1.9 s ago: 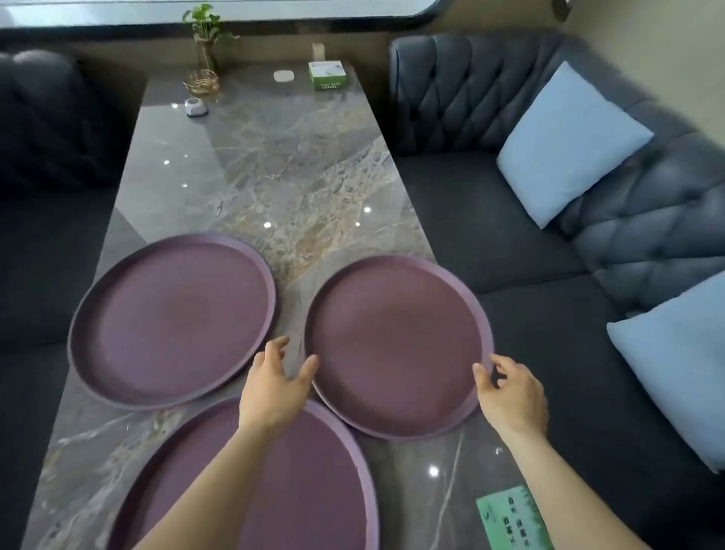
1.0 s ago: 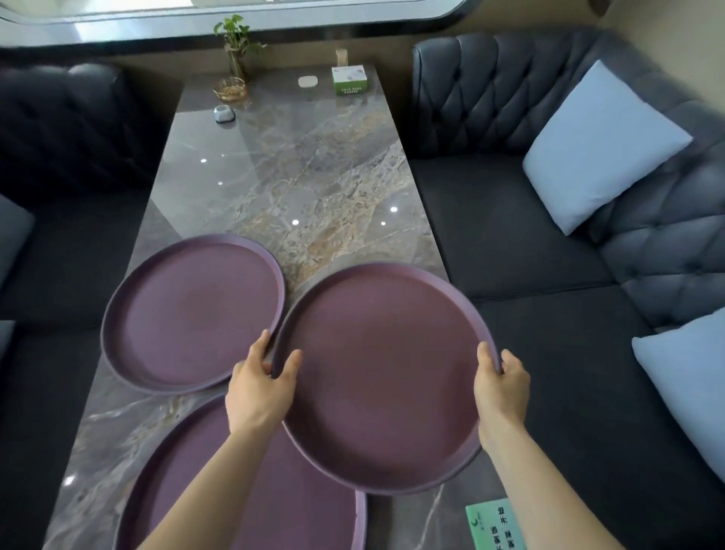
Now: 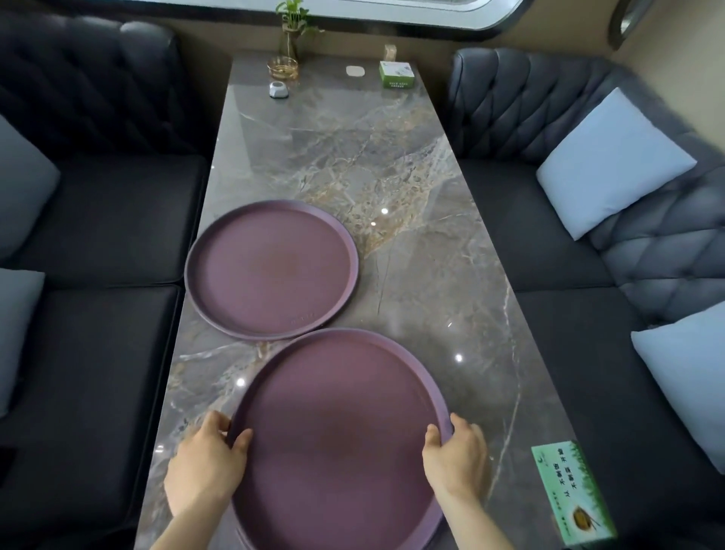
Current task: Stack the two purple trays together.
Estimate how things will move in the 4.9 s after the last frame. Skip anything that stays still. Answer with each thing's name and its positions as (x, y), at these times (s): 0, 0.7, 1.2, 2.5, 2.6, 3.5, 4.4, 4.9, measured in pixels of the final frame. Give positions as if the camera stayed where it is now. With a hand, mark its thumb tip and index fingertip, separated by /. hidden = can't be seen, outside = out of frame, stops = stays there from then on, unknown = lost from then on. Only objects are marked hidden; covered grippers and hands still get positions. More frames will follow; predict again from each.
round purple tray: (340, 449) (363, 416) (365, 422) (377, 470) (377, 470) (377, 470) hidden hidden
round purple tray: (272, 269) (272, 269) (272, 269) (273, 266) (275, 266) (329, 339) (363, 428) (361, 419)
left hand: (248, 430)/(231, 435) (265, 393)/(255, 403) (265, 373)/(269, 368) (226, 254)/(176, 253) (230, 252)/(178, 252) (253, 316)/(223, 306) (315, 416)/(259, 379) (332, 421)/(256, 372)
right hand: (434, 425)/(454, 415) (465, 397)/(463, 384) (464, 402)/(460, 392) (330, 243)/(357, 221) (322, 239)/(352, 220) (408, 313)/(429, 304) (446, 420)/(480, 404) (424, 429)/(470, 410)

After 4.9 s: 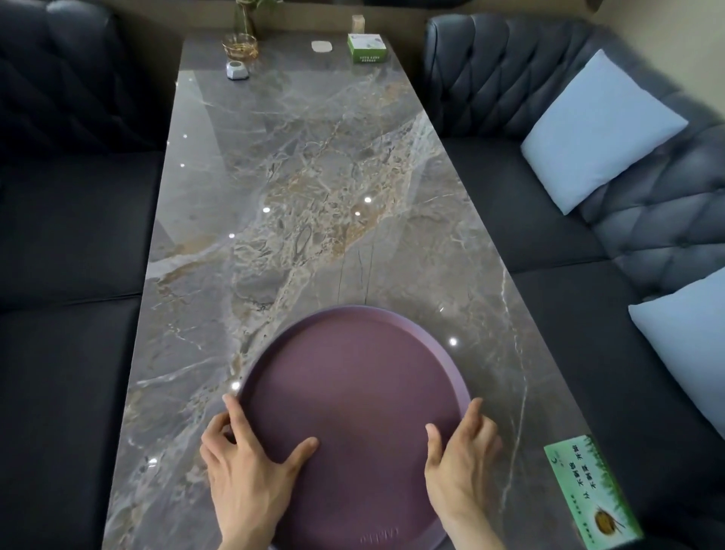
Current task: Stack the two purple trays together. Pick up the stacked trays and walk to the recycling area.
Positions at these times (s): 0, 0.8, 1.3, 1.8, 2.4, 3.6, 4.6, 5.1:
round purple tray: (353, 433) (343, 382) (343, 383) (314, 373) (140, 166) hidden hidden hidden
left hand: (319, 444)/(226, 395) (330, 404)/(281, 360) (275, 369)/(230, 363) (222, 359)/(176, 344) outside unknown
right hand: (425, 439)/(475, 413) (384, 389)/(414, 352) (414, 362)/(459, 344) (407, 337)/(445, 304) (453, 56)/outside unknown

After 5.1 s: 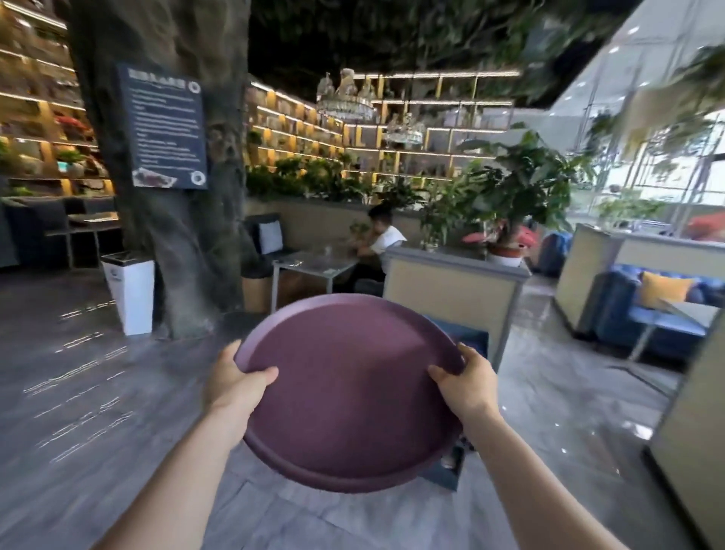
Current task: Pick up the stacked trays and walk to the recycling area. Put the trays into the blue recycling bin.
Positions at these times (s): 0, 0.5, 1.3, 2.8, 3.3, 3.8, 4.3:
round purple tray: (351, 390) (463, 382) (423, 320) (438, 335) (435, 345) stops
left hand: (278, 367)/(247, 340) (405, 355)/(377, 331) (391, 303)/(377, 290) (417, 327)/(405, 323) (415, 341)/(403, 340) stops
right hand: (427, 368)/(441, 352) (535, 375)/(545, 368) (465, 317)/(479, 314) (468, 337)/(477, 335) (466, 348)/(475, 345) stops

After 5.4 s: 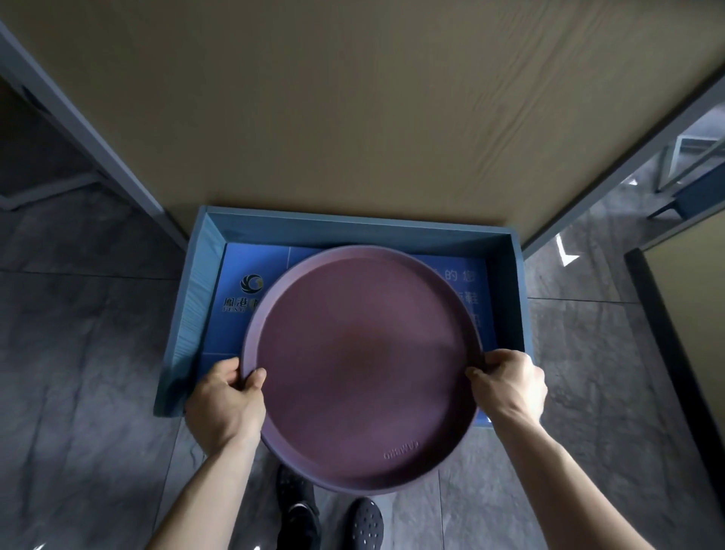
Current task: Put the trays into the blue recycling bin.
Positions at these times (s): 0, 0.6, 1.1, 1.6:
left hand: (261, 370)/(243, 363) (263, 373)/(243, 362) (330, 382)/(255, 326) (344, 394)/(274, 331)
right hand: (472, 371)/(477, 374) (477, 365)/(477, 370) (468, 370)/(484, 356) (467, 371)/(498, 344)

